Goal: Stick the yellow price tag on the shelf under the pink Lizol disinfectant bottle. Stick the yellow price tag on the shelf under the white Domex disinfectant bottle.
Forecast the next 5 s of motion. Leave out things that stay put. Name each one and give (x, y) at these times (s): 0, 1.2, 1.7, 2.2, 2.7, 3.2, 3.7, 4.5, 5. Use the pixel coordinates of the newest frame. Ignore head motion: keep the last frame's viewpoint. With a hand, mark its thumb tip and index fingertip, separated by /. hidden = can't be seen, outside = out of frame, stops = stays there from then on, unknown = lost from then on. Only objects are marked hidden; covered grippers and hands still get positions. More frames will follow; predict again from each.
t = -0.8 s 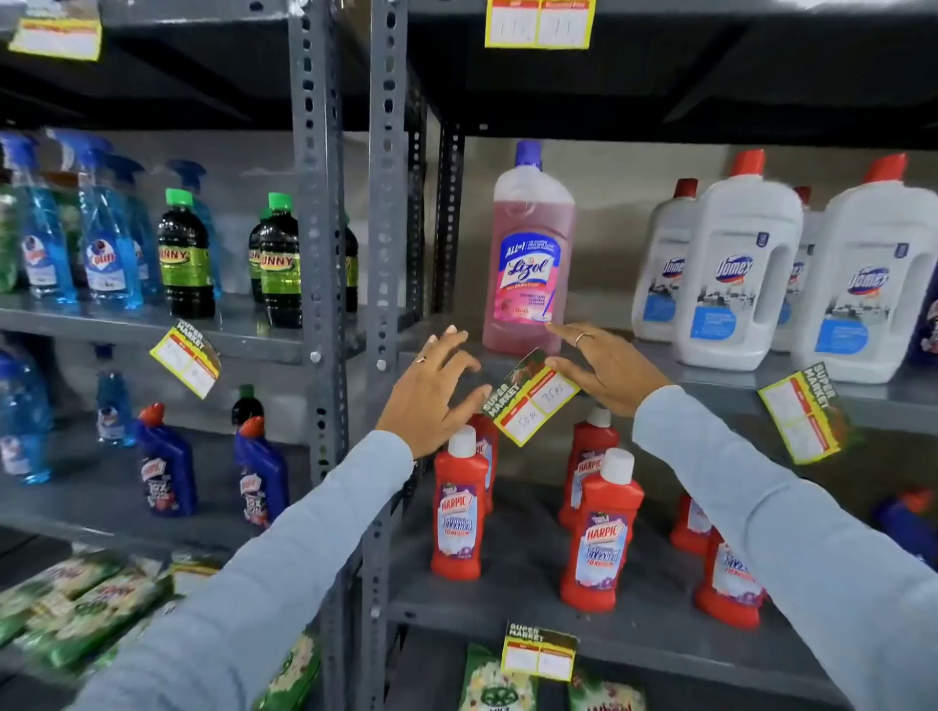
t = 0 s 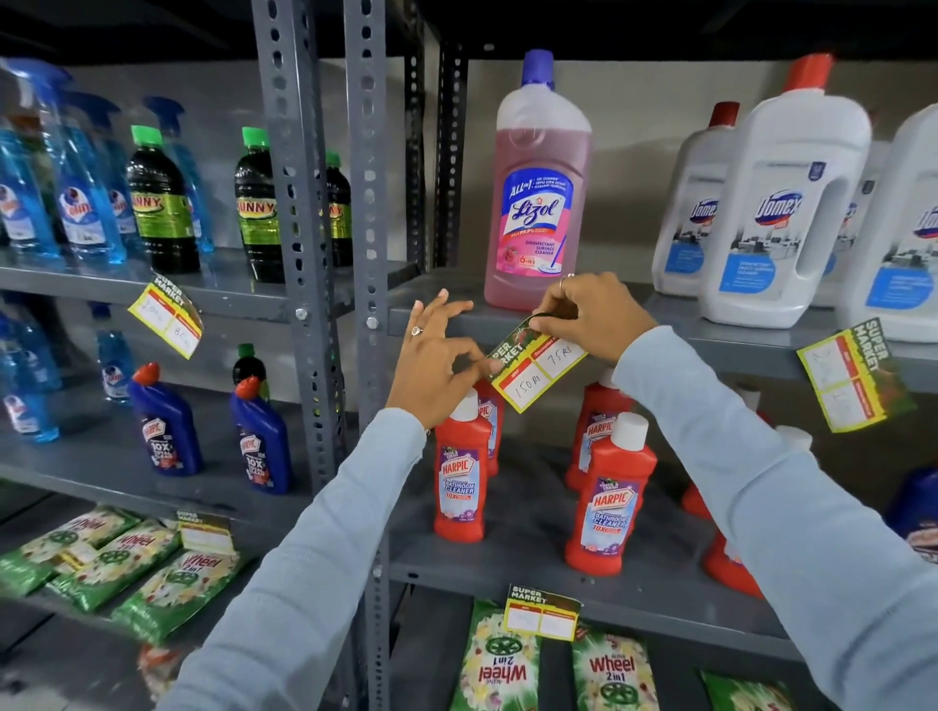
yellow price tag: (533, 364) (515, 358) stops
yellow price tag: (854, 377) (854, 377) (854, 377) (854, 377) (854, 377) (863, 376) (877, 412) (881, 397) (888, 398)
left hand: (496, 360)/(480, 370) (493, 322)/(472, 330) (495, 318)/(469, 308) (492, 317)/(480, 308) (793, 336)/(775, 304) (900, 334)/(888, 328) (872, 372)/(846, 373) (862, 361)/(849, 357) (868, 363)/(846, 342)
right hand: (528, 324)/(536, 320) (544, 339)/(551, 344) (532, 329)/(558, 322) (525, 329)/(545, 318) (899, 368)/(930, 367) (886, 392)/(904, 397) (915, 386)/(934, 395) (924, 357)/outside (921, 359)/outside

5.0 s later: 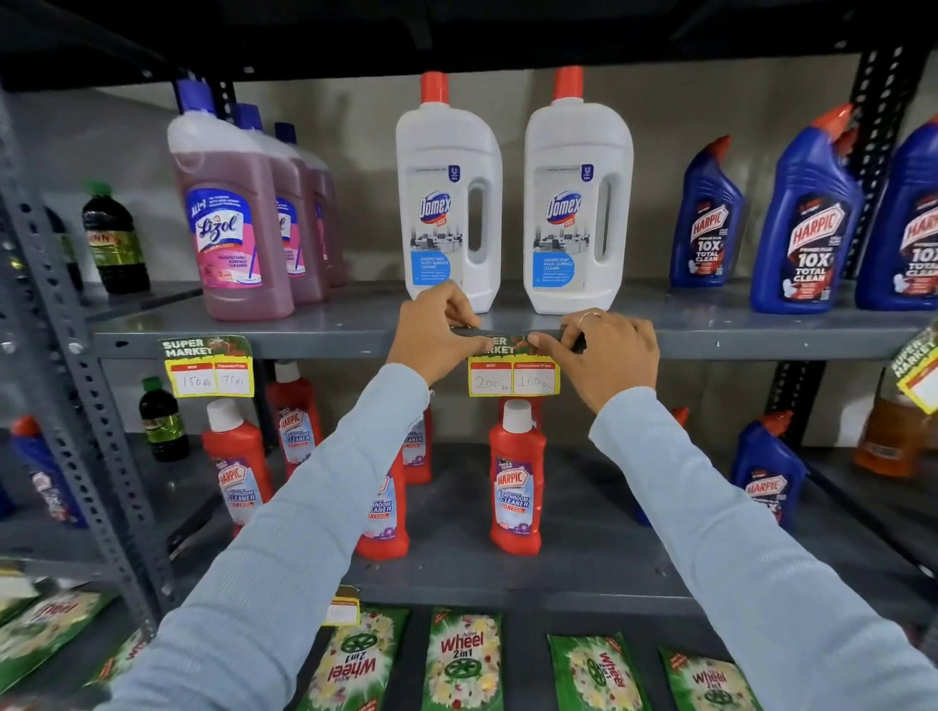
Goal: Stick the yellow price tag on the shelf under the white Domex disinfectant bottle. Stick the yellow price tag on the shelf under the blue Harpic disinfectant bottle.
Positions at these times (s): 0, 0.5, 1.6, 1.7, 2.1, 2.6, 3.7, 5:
yellow price tag: (514, 368) (512, 365) (553, 367) stops
yellow price tag: (919, 369) (919, 369) outside outside outside outside outside outside
left hand: (492, 339)/(474, 323) (487, 335)/(487, 319) outside/(902, 359) (936, 369)/(891, 365) (909, 359)/(888, 362) (899, 360)/(876, 353) (919, 330)/(890, 335) (910, 335)/(869, 310)
right hand: (534, 331)/(567, 352) (520, 334)/(571, 354) outside outside outside outside outside outside

